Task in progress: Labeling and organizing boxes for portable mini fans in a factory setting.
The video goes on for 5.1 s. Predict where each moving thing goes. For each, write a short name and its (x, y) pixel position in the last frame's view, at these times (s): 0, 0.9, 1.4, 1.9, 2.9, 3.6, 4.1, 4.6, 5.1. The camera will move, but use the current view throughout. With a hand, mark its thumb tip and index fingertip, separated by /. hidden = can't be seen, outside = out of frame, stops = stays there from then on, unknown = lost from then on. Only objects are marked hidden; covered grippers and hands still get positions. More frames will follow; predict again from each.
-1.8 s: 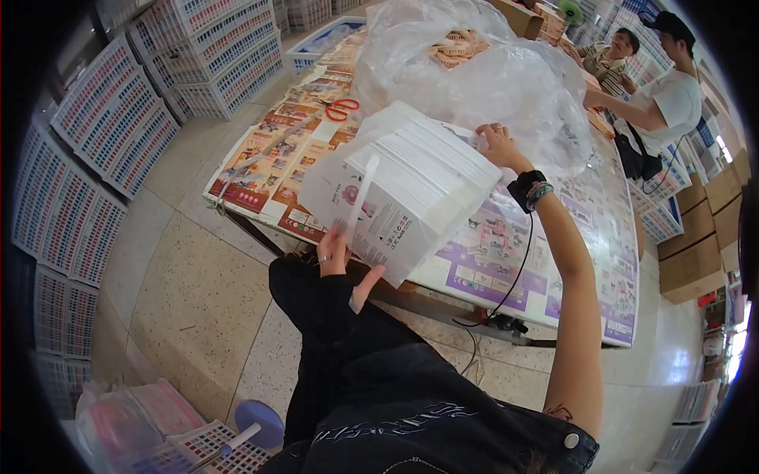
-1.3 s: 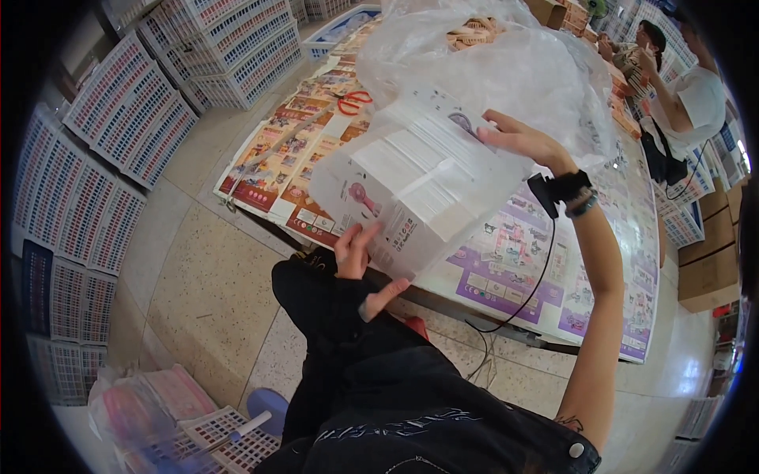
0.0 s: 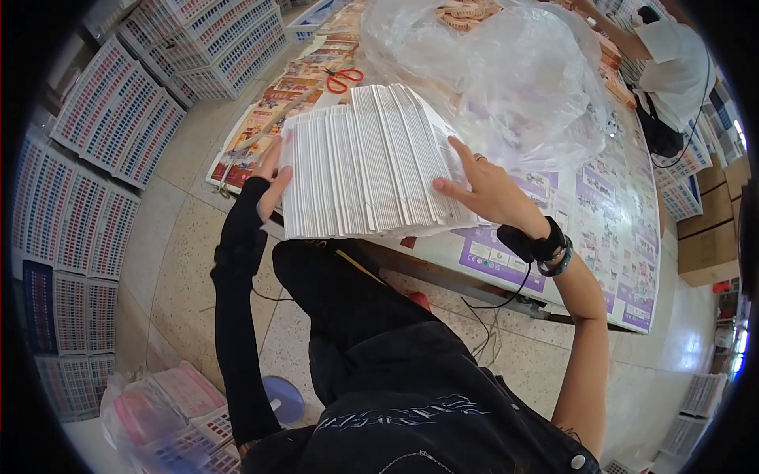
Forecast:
flat box with purple fan print: hidden (456, 143) (457, 139) (511, 148) (511, 148) (511, 148) (511, 148) hidden hidden
flat box with purple fan print: hidden hidden hidden (456, 153) (465, 154) (462, 155) (494, 157) (520, 151) hidden
flat box with purple fan print: hidden hidden hidden hidden hidden hidden hidden (457, 155) (496, 136)
left hand: (289, 166)/(281, 130) (451, 257)/(463, 218) (454, 261)/(471, 224) (455, 253)/(476, 226) (425, 241)/(440, 226) (453, 255)/(468, 210) (451, 255)/(463, 210) (452, 258)/(468, 213) (449, 262)/(454, 217)
right hand: (438, 183)/(454, 142) (457, 194)/(464, 177) (480, 182)/(467, 168) (511, 169)/(508, 143) (498, 220)/(488, 190) (498, 224)/(493, 197) (509, 212)/(518, 210) (483, 229)/(483, 190) (533, 191)/(539, 156)

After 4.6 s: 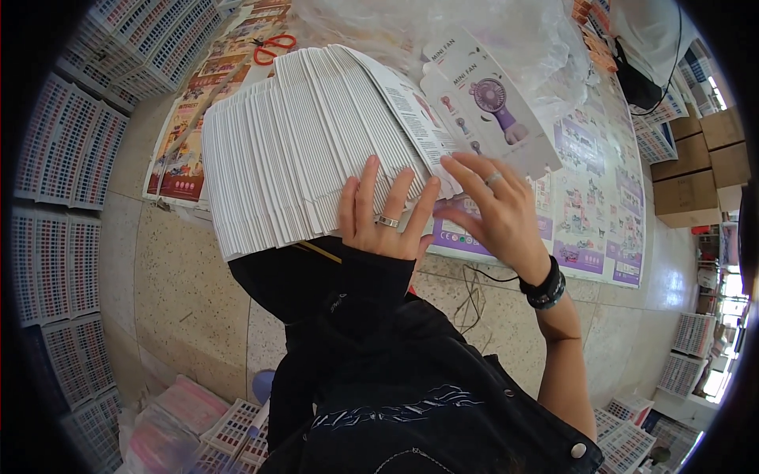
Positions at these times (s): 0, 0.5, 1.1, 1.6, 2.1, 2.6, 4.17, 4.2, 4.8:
flat box with purple fan print: (413, 118) (461, 90) (469, 100) (469, 100) hidden hidden hidden hidden hidden
flat box with purple fan print: hidden (419, 129) (407, 113) (405, 112) (449, 82) (459, 83) stops
left hand: (422, 239)/(435, 187) (419, 244)/(417, 195) (416, 238)/(422, 192) (406, 223)/(415, 195) (410, 237)/(422, 190) (413, 240)/(424, 190) (414, 250)/(424, 200) (413, 251)/(424, 201) (413, 248)/(416, 202)
right hand: (454, 204)/(450, 159) (511, 154)/(519, 112) (440, 196)/(424, 159) (438, 194)/(420, 158) (502, 138)/(492, 103) (415, 158)/(403, 128) (419, 137)/(417, 116) (415, 136)/(415, 116) (393, 153)/(400, 133)

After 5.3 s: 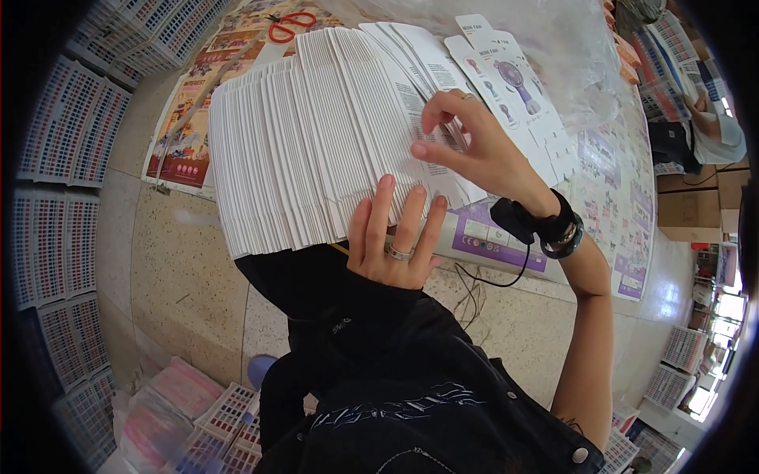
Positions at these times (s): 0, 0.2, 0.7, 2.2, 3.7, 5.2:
large stack of flat white fan boxes: (323, 145) (323, 144) (321, 147) (315, 145) (312, 147) (306, 149)
left hand: (424, 257)/(443, 206) (421, 260)/(442, 208) (418, 262)/(429, 206) (414, 261)/(429, 209) (408, 266)/(417, 213) (411, 279)/(418, 218)
right hand: (418, 154)/(429, 130) (412, 157)/(425, 131) (421, 153)/(426, 132) (409, 160)/(416, 138) (402, 153)/(409, 132) (393, 160)/(402, 132)

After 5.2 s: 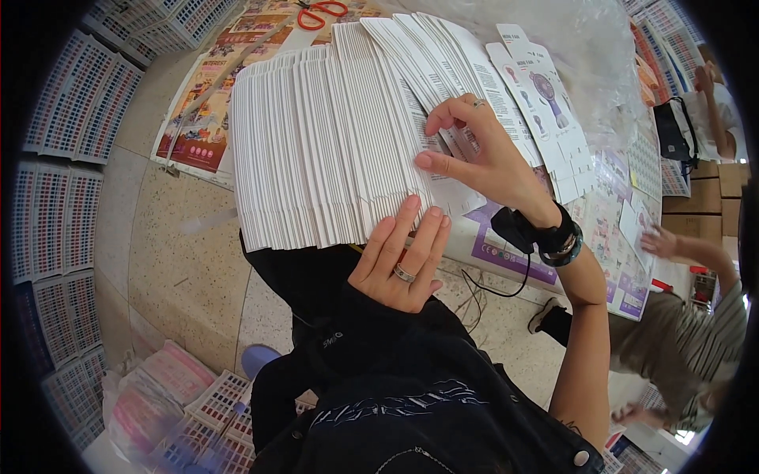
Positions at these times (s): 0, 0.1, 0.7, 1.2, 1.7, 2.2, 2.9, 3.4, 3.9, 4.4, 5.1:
smaller stack of flat white fan boxes: (448, 73) (447, 74) (447, 72) (443, 72) (438, 72) (437, 72) (435, 71) (433, 71) (435, 70) (429, 73) (429, 73)
left hand: (426, 282)/(443, 223) (426, 283)/(444, 224) (434, 269)/(438, 229) (437, 279)/(445, 235) (445, 283)/(444, 240) (443, 281)/(447, 238) (440, 284)/(448, 238) (443, 286)/(450, 243) (433, 279)/(438, 238) (434, 291)/(438, 241) (428, 288)/(431, 240)
right hand: (423, 162)/(433, 134) (423, 162)/(434, 134) (419, 164)/(432, 133) (422, 167)/(430, 133) (418, 168)/(428, 135) (417, 164)/(424, 130) (422, 158)/(424, 129) (415, 167)/(423, 133) stops

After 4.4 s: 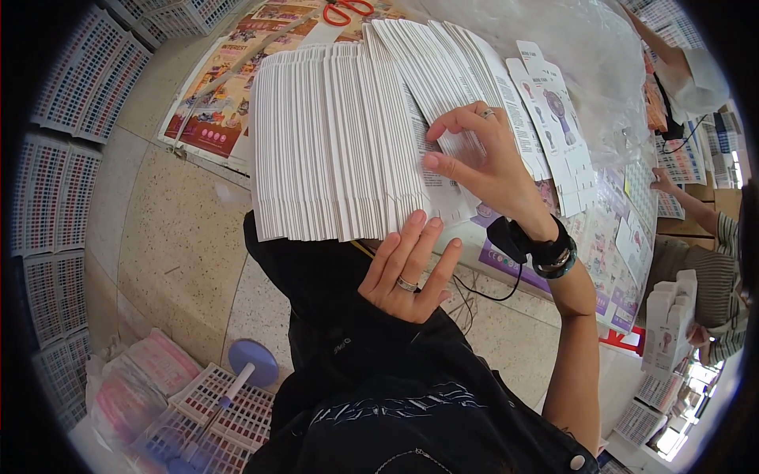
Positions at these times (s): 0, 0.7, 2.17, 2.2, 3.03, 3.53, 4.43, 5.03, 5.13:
large stack of flat white fan boxes: (340, 140) (341, 141) (334, 144) (334, 144) (327, 142) (326, 141) (347, 171) (410, 184) (424, 190)
red-handled scissors: (344, 9) (344, 9) (344, 9) (344, 9) (344, 9) (351, 9) outside (706, 92) (706, 96)
smaller stack of flat white fan boxes: (457, 81) (456, 81) (458, 84) (458, 84) (450, 79) (450, 78) (515, 135) (521, 152) (525, 156)
left hand: (441, 293)/(452, 243) (436, 289)/(446, 242) (426, 290)/(436, 242) (426, 290)/(436, 242) (418, 292)/(427, 248) (359, 21)/(358, 21) (353, 6)/outside (582, 38)/(628, 22) (606, 60)/(653, 49)
right hand: (431, 165)/(441, 138) (428, 165)/(439, 138) (422, 174)/(433, 150) (422, 174)/(433, 151) (420, 169)/(428, 150) (428, 176)/(437, 159) (404, 155)/(420, 147) (406, 139)/(399, 112) (406, 147)/(397, 112)

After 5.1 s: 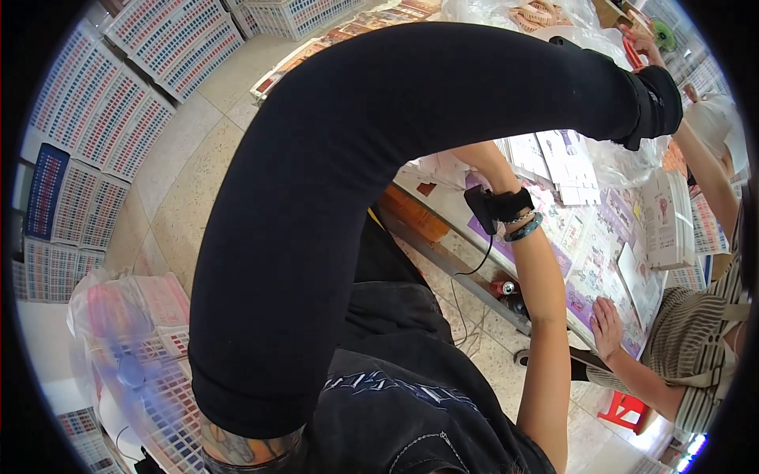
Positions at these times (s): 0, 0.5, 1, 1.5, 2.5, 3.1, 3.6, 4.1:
large stack of flat white fan boxes: (436, 168) (423, 167) (379, 111) (380, 113) (398, 115) stops
smaller stack of flat white fan boxes: (522, 154) (522, 152) (473, 92) (468, 86) (525, 94) (506, 110) (504, 117) (509, 125)
flat box with purple fan print: (569, 164) (569, 164) (569, 164) (569, 164) (569, 164) (555, 138) (558, 132) (572, 118)
left hand: (532, 41)/(564, 24) (633, 155)/(676, 160) (303, 216)/(308, 207) (336, 205)/(342, 194) (516, 179)/(501, 121) (522, 118)/(504, 94) (503, 116)/(487, 93) (498, 114)/(488, 100)
right hand: (428, 130)/(427, 108) (425, 132)/(434, 96) (426, 133)/(436, 127) (430, 140)/(442, 131) (552, 133)/(552, 80) (548, 160)/(568, 124) (567, 171)/(573, 129) (601, 127)/(597, 105)

